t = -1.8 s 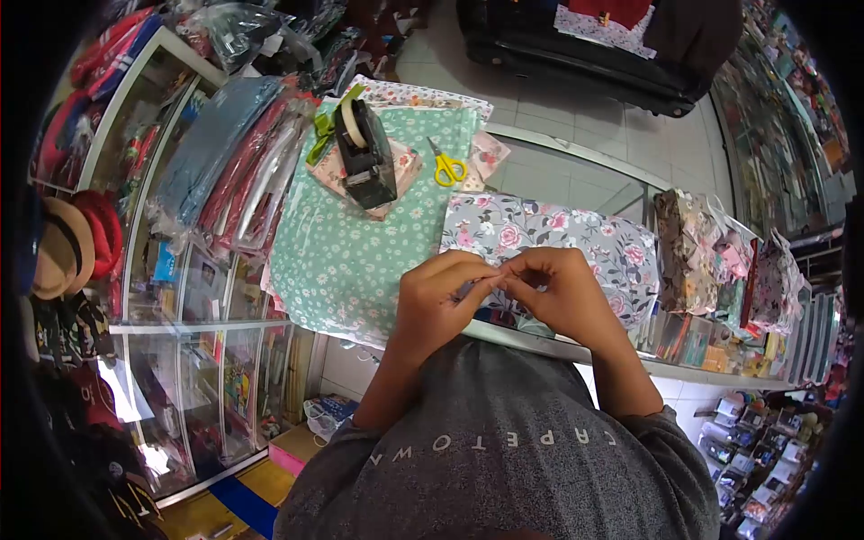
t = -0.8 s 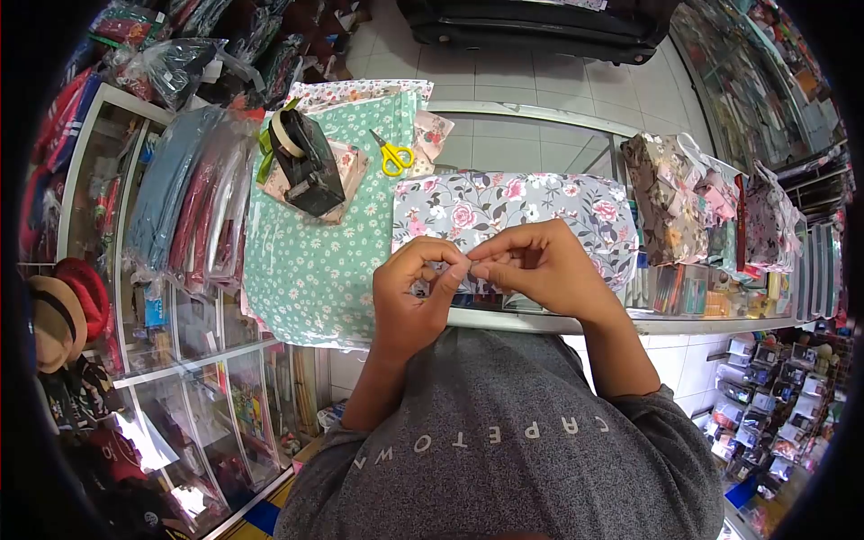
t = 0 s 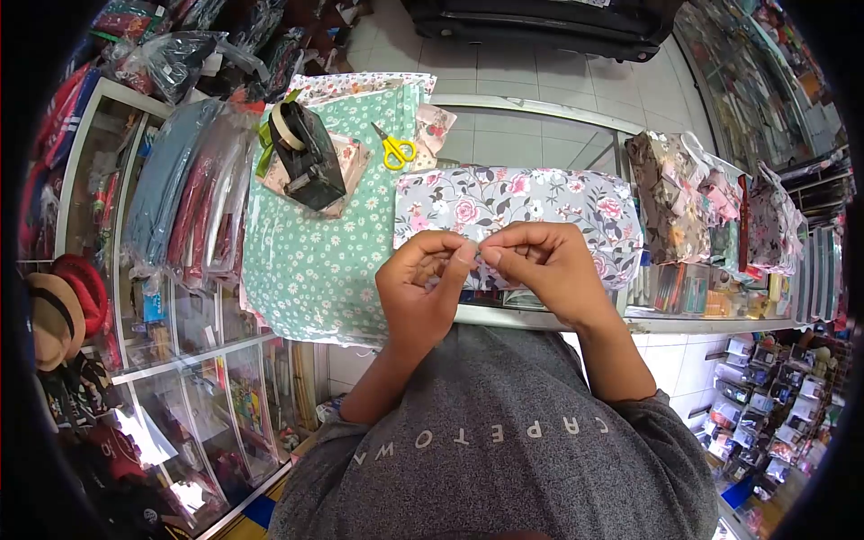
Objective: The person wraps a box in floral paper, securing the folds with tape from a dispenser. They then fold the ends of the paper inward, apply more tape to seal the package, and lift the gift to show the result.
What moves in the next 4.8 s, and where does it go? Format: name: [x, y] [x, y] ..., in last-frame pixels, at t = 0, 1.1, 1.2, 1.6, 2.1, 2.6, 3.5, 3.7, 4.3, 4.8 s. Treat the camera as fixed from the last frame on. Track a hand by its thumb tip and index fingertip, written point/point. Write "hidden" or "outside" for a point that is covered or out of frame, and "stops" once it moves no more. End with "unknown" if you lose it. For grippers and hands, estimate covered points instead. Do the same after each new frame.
piece of clear tape: [477, 252] [505, 249] [500, 248] [486, 250] [489, 252] [491, 250] hidden hidden hidden hidden
left hand: [465, 253]/[460, 237] [480, 294]/[494, 261] [478, 294]/[490, 260] [479, 291]/[475, 250] [477, 293]/[493, 261] stops
right hand: [489, 253]/[481, 247] [527, 236]/[527, 237] [516, 244]/[515, 243] [507, 251]/[503, 250] [499, 244]/[502, 243] [512, 245]/[502, 245] [498, 239]/[487, 225] [499, 241]/[487, 224] [506, 238]/[494, 200] [502, 248]/[489, 209]

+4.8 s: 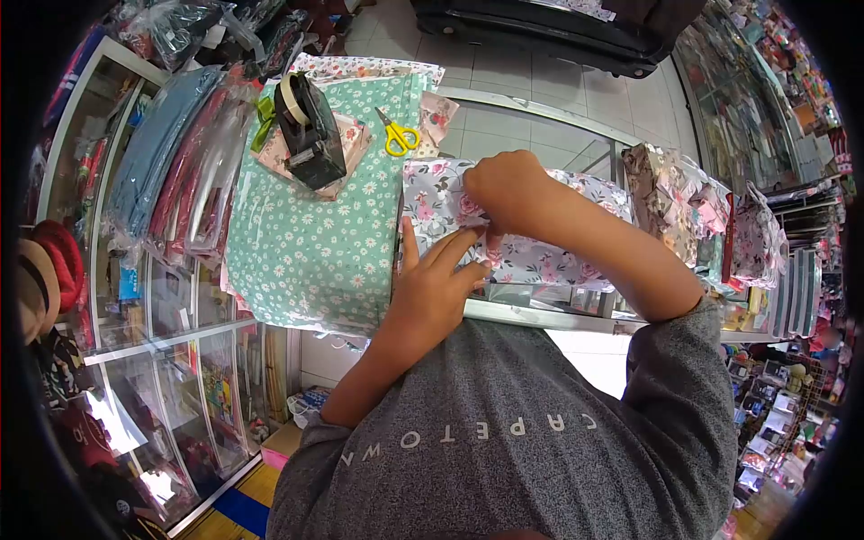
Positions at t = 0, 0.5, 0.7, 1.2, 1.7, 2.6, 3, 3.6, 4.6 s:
black tape dispenser: [311, 130] [311, 130] [311, 130] [311, 130] [302, 119] [326, 173] [309, 210] stops
left hand: [476, 281]/[483, 267] [475, 282]/[479, 271] [476, 283]/[480, 272] [421, 258]/[431, 246] [326, 197]/[296, 171] [287, 188]/[284, 159] [255, 217]/[267, 202] [339, 237]/[241, 197] [344, 238]/[270, 199]
right hand: [502, 242]/[492, 203] [500, 243]/[502, 207] [502, 243]/[494, 209] [425, 221]/[423, 167] [287, 182]/[329, 105] [329, 213]/[357, 126] [332, 248]/[321, 176] [336, 240]/[319, 172] [329, 212]/[342, 204]

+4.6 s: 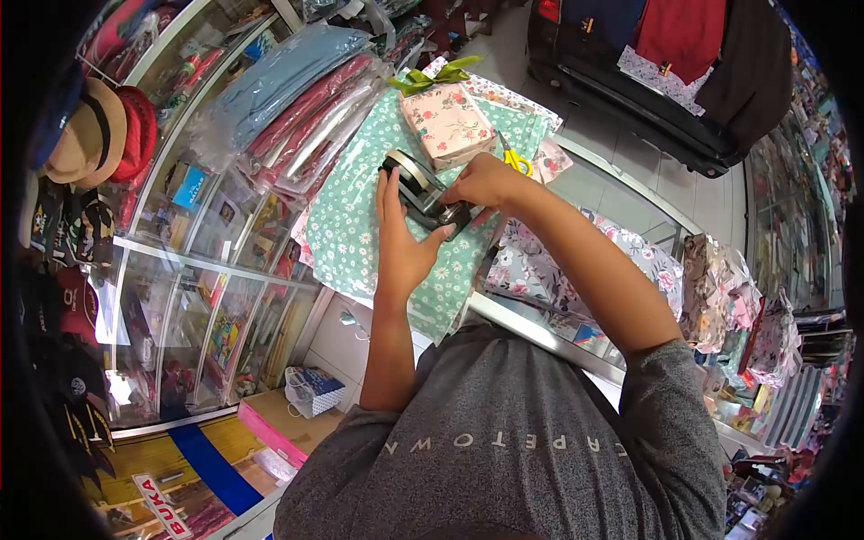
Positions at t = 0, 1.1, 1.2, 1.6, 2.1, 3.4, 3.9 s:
piece of clear tape: hidden hidden hidden [456, 215] [458, 217] [487, 209] [533, 298]
right hand: [443, 203]/[453, 201] [452, 202]/[450, 198] [453, 204]/[451, 200] [466, 221]/[463, 218] [462, 217]/[463, 222] [505, 216]/[490, 213] [542, 311]/[536, 295]

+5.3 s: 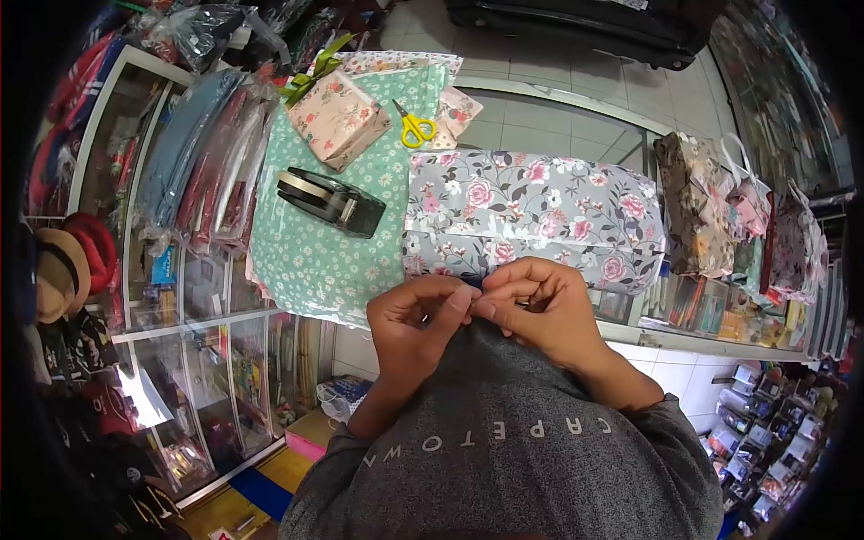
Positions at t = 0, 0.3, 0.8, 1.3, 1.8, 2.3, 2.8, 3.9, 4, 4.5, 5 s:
piece of clear tape: [475, 297] [471, 300] [476, 303] [468, 304] [490, 306] [603, 260] [608, 250] [584, 242] stops
left hand: [462, 295]/[464, 287] [452, 294]/[458, 291] [460, 297]/[466, 294] [448, 291]/[452, 285] [476, 298]/[480, 287] [548, 279]/[559, 259] [572, 254]/[577, 235] [569, 254]/[572, 237] stops
right hand: [487, 308]/[484, 284] [480, 307]/[484, 288] [489, 308]/[497, 293] [486, 315]/[475, 300] [503, 302]/[494, 299] [641, 273]/[644, 269] [652, 261]/[652, 250] [599, 244]/[596, 228] [599, 243]/[598, 227] [599, 240]/[600, 227] [594, 233]/[573, 162]

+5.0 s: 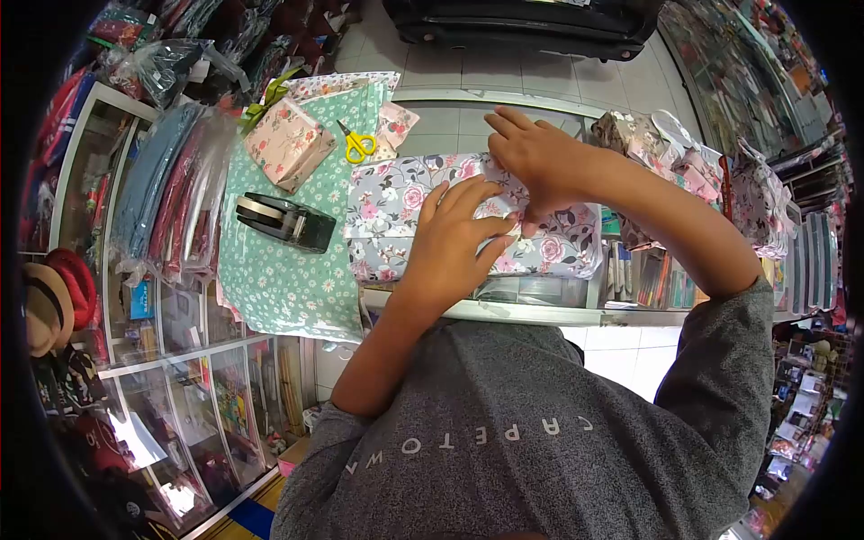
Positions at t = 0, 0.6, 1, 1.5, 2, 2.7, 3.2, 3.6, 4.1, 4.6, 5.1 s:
box in grey floral wrapping paper: [495, 208] [495, 208] [495, 208] [495, 208] [495, 208] [495, 208] [476, 217] [469, 211] stops
left hand: [505, 242]/[505, 228] [504, 241]/[507, 226] [503, 242]/[508, 225] [504, 241]/[506, 225] [503, 242]/[506, 222] [436, 290]/[450, 275] [392, 265]/[358, 227] [386, 257]/[365, 227] [394, 265]/[390, 244] [385, 261]/[389, 246] [383, 264]/[385, 236]
right hand: [534, 220]/[503, 155] [540, 235]/[490, 136] [535, 223]/[483, 124] [536, 217]/[475, 117] [532, 209]/[488, 128] [523, 290]/[520, 249] [503, 283]/[503, 230] [454, 297]/[440, 264] [448, 292]/[448, 252] [443, 278]/[447, 247] [439, 279]/[438, 250]

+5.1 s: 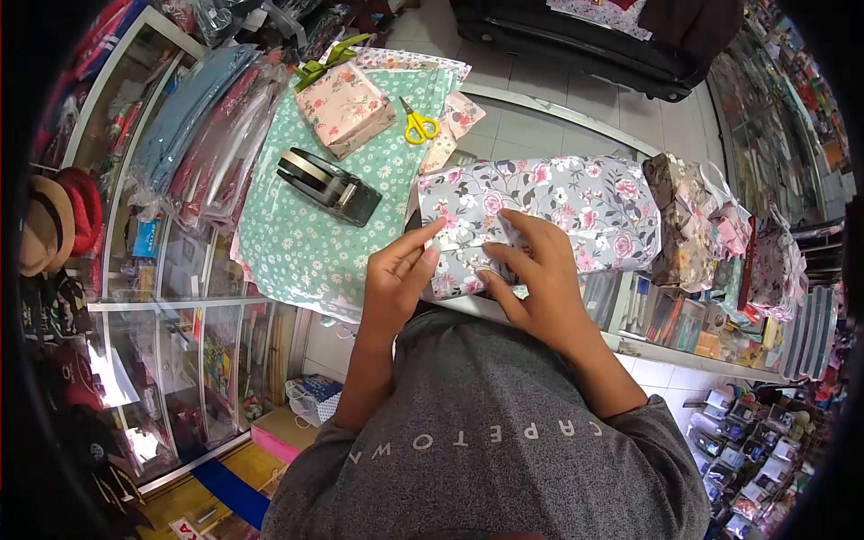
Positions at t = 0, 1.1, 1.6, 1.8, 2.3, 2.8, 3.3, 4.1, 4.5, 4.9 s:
left hand: [435, 251]/[440, 223] [445, 269]/[444, 234] [450, 271]/[443, 229] [455, 276]/[441, 226] [446, 262]/[421, 210] [436, 254]/[451, 238] [449, 258]/[445, 254] [445, 254]/[440, 229] [450, 255]/[442, 226] [447, 254]/[434, 228]
right hand: [490, 278]/[497, 248] [491, 261]/[501, 243] [501, 261]/[506, 251] [503, 262]/[508, 253] [490, 273]/[508, 255] unknown

